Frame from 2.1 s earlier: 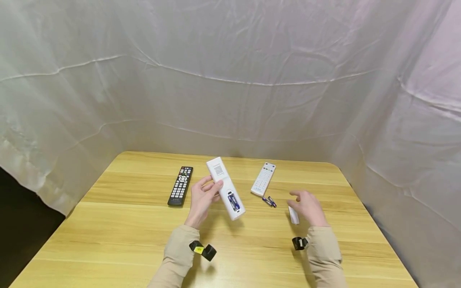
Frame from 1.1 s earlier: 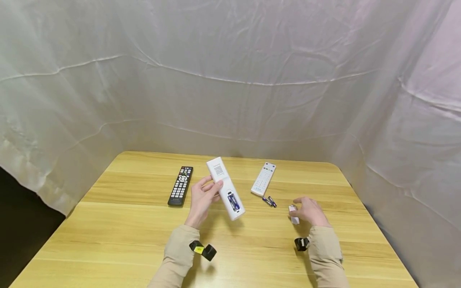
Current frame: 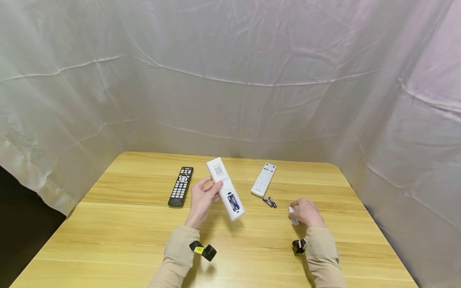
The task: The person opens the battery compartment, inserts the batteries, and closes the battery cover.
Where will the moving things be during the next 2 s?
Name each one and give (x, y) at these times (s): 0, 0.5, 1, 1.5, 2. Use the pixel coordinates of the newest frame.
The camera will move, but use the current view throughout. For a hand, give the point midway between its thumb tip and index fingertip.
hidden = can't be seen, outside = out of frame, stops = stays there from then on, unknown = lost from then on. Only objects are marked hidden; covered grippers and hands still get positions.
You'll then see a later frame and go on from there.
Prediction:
white battery cover: (293, 215) (293, 216) (292, 213) (290, 201) (281, 192)
right hand: (292, 210) (293, 210) (293, 208) (291, 197) (281, 188)

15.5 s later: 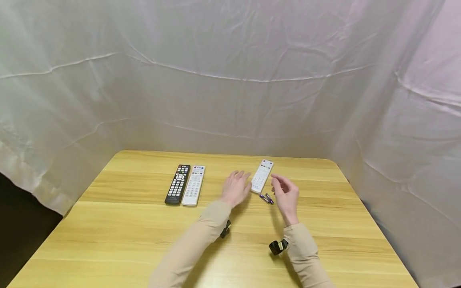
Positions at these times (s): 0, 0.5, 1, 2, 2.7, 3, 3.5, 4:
white remote control with dark buttons: (261, 176) (260, 175) (244, 177) (232, 184) (230, 185) (229, 181) (226, 178) (222, 178)
left hand: (251, 178) (263, 186) (246, 185) (239, 185) (237, 182) (235, 178) (231, 170) (225, 172)
right hand: (274, 177) (282, 175) (283, 177) (284, 181) stops

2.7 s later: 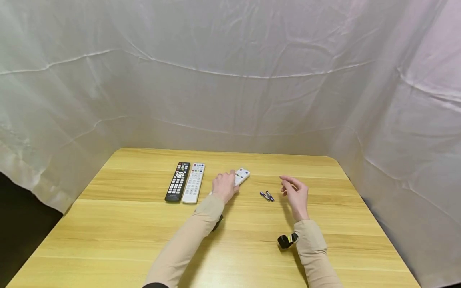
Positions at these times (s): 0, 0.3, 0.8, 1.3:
white remote control with dark buttons: (230, 183) (229, 179) (226, 176) (222, 176)
left hand: (237, 180) (235, 175) (231, 168) (225, 170)

